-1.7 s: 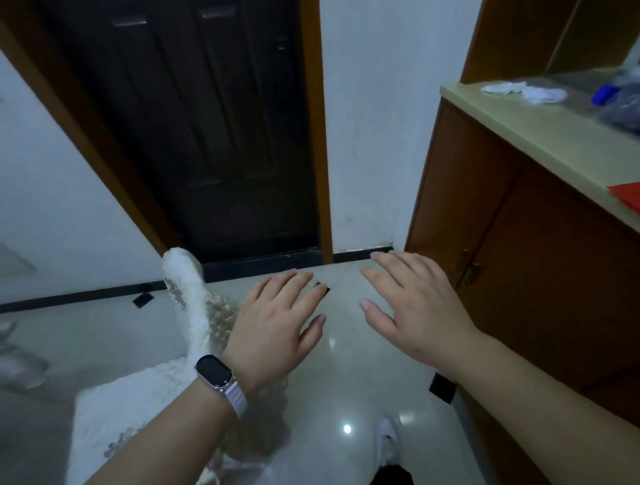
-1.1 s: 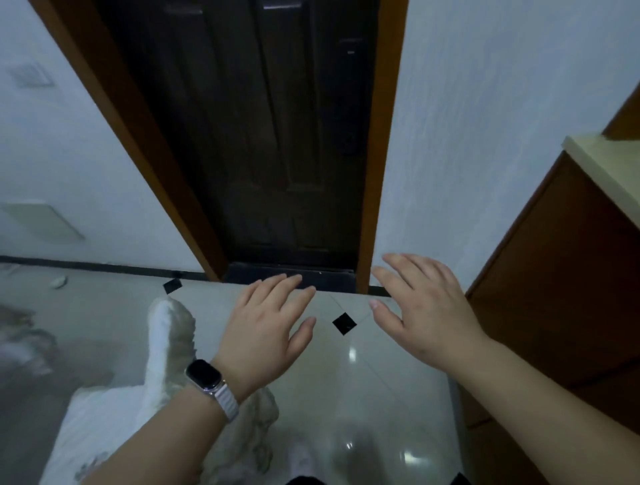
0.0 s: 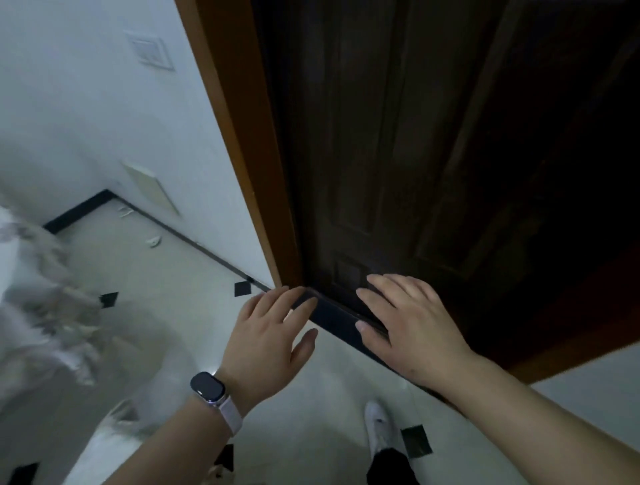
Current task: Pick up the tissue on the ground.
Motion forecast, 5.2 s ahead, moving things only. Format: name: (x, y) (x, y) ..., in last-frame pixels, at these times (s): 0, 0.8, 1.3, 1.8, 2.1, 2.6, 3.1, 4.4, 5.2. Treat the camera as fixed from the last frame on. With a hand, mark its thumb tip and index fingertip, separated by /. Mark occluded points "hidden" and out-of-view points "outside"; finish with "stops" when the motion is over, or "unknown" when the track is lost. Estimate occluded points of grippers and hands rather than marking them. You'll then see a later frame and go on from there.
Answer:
left hand: (311, 332)/(309, 307) (201, 232)/(189, 221) (87, 198)/(80, 190) (40, 185)/(35, 182) (26, 158)/(22, 158) (20, 136)/(17, 138) outside (30, 112)/(35, 115) (41, 131)/(51, 133)
right hand: (362, 320)/(363, 296) (238, 203)/(235, 197) (119, 159)/(124, 154) (76, 158)/(79, 154) (57, 139)/(62, 138) (51, 119)/(58, 121) (31, 106)/(41, 108) (55, 111)/(63, 111) (58, 130)/(72, 135)

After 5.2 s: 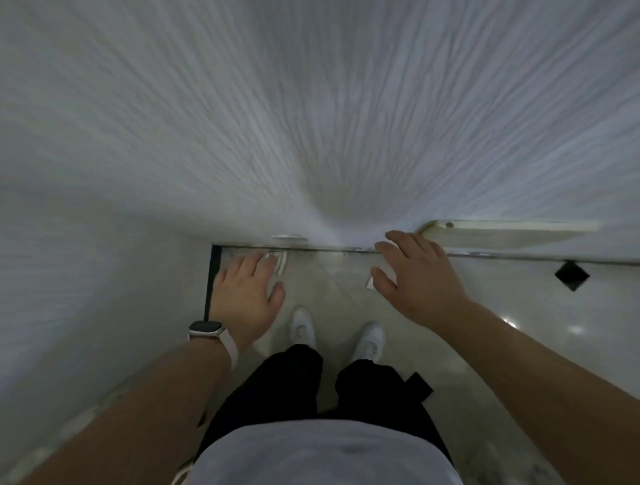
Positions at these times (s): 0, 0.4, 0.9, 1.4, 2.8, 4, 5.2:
flattened paper cup with purple pattern: (278, 262) (278, 262) (278, 262) (278, 262) (308, 274) (553, 310) hidden
flattened paper cup with green and blue print: (370, 284) (370, 284) (370, 284) (370, 284) (356, 286) (606, 360) hidden
left hand: (279, 287)/(271, 268) (302, 279)/(298, 262) (306, 275)/(301, 261) (292, 273)/(283, 264) (309, 271)/(303, 264) (564, 305)/(566, 281) unknown
right hand: (378, 269)/(384, 250) (383, 286)/(394, 273) (369, 291)/(380, 279) (362, 284)/(373, 274) (355, 286)/(358, 289) (628, 376)/(621, 385) unknown

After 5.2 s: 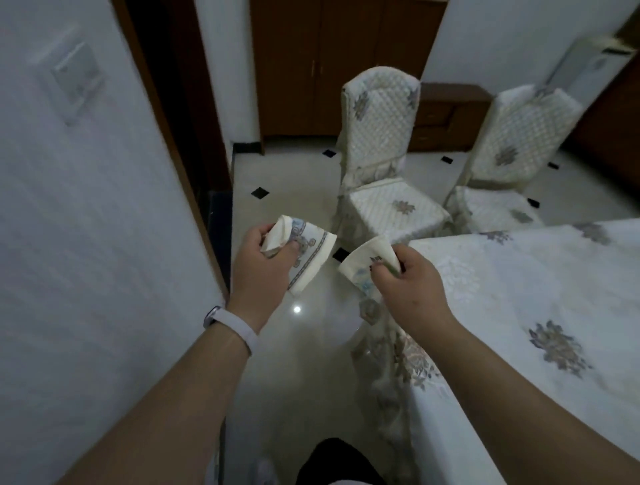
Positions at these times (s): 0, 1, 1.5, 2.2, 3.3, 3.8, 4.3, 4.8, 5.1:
flattened paper cup with purple pattern: (302, 248) (319, 121) (299, 82) (301, 53) (339, 18) (366, 20) (412, 16) (458, 22) (486, 25)
flattened paper cup with green and blue print: (367, 265) (378, 147) (343, 99) (335, 62) (359, 31) (380, 34) (428, 27) (467, 40) (494, 38)
left hand: (299, 240)/(286, 227) (313, 122)/(308, 112) (300, 86)/(295, 81) (299, 58)/(296, 52) (339, 26)/(340, 21) (366, 27)/(368, 24) (411, 23)/(413, 19) (458, 29)/(460, 26) (486, 32)/(489, 31)
right hand: (378, 263)/(375, 270) (385, 145)/(386, 150) (348, 97)/(346, 99) (339, 63)/(337, 63) (362, 30)/(361, 32) (383, 35)/(382, 35) (430, 28)/(428, 28) (469, 40)/(468, 42) (496, 39)/(493, 40)

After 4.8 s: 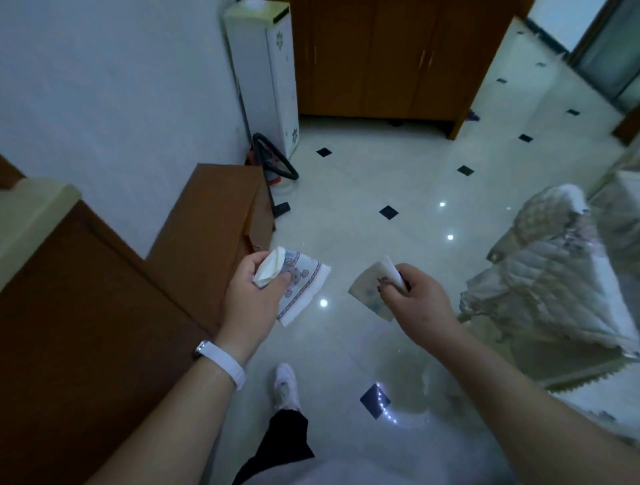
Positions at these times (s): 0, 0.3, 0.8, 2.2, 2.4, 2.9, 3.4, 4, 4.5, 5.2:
flattened paper cup with purple pattern: (297, 280) (316, 197) (354, 139) (453, 35) (475, 35) (527, 24) (575, 23) (626, 6) outside outside
flattened paper cup with green and blue print: (376, 288) (375, 204) (405, 159) (485, 41) (507, 46) (562, 40) (610, 37) outside outside outside
left hand: (290, 273)/(280, 258) (313, 190)/(307, 180) (353, 133)/(349, 125) (454, 33)/(452, 30) (475, 33)/(475, 30) (528, 24)/(530, 18) (577, 22)/(578, 18) (628, 4)/(628, 2) outside outside
right hand: (387, 286)/(393, 295) (385, 203)/(386, 210) (413, 157)/(412, 163) (492, 41)/(489, 42) (514, 44)/(511, 48) (568, 39)/(565, 42) (617, 35)/(613, 40) outside outside outside

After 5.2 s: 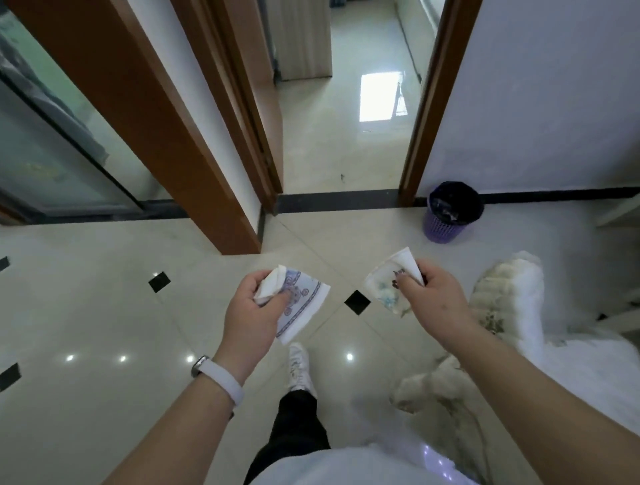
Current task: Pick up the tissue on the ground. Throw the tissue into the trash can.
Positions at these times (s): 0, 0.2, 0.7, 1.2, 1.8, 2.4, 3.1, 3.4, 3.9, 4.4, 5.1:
flattened paper cup with purple pattern: (296, 298) (297, 227) (336, 147) (425, 84) (483, 78) (495, 106) (455, 189) (463, 189) (463, 189) hidden hidden
flattened paper cup with green and blue print: (392, 281) (382, 221) (409, 160) (477, 101) (530, 99) (518, 120) (467, 198) hidden hidden hidden hidden
left hand: (292, 291)/(281, 275) (293, 219)/(286, 206) (337, 142)/(335, 131) (424, 80)/(423, 68) (486, 72)/(487, 66) (501, 98)/(497, 98) (459, 186)/(456, 184) (456, 185)/(458, 183) (506, 145)/(514, 146) (549, 73)/(563, 75) outside
right hand: (403, 276)/(400, 285) (392, 215)/(384, 221) (420, 158)/(415, 162) (487, 100)/(483, 107) (538, 98)/(535, 101) (524, 120)/(520, 123) (470, 199)/(469, 202) (472, 198)/(474, 203) (518, 150)/(526, 159) (567, 78)/(581, 92) outside

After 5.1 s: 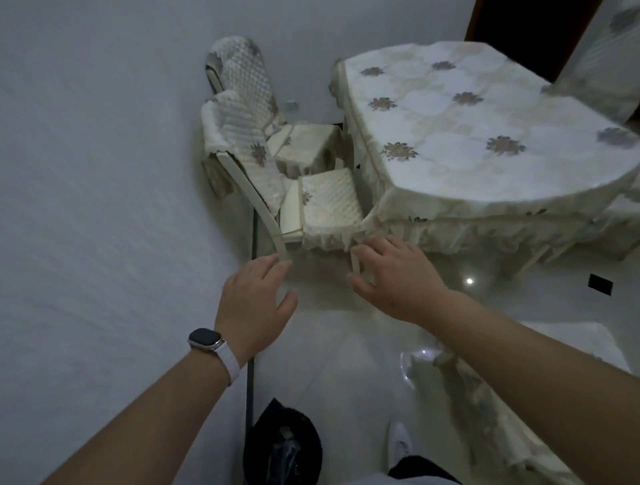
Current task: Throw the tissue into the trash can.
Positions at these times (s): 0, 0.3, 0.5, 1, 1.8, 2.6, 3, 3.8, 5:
dining chair with quilted floral cover: (280, 195) (280, 195) (280, 195) (280, 195) (280, 195) (280, 195) (266, 197) (278, 195) (305, 188)
left hand: (292, 290)/(284, 269) (345, 224)/(332, 208) (336, 199)/(322, 188) (277, 153)/(270, 149) (208, 121)/(202, 119) (213, 114)/(201, 114) (215, 121)/(201, 118) (225, 126)/(210, 121) (265, 117)/(254, 113)
right hand: (350, 276)/(360, 260) (395, 201)/(395, 183) (384, 177)/(382, 160) (316, 137)/(320, 128) (235, 110)/(238, 104) (220, 104)/(217, 104) (209, 113)/(204, 112) (213, 116)/(212, 115) (253, 107)/(254, 107)

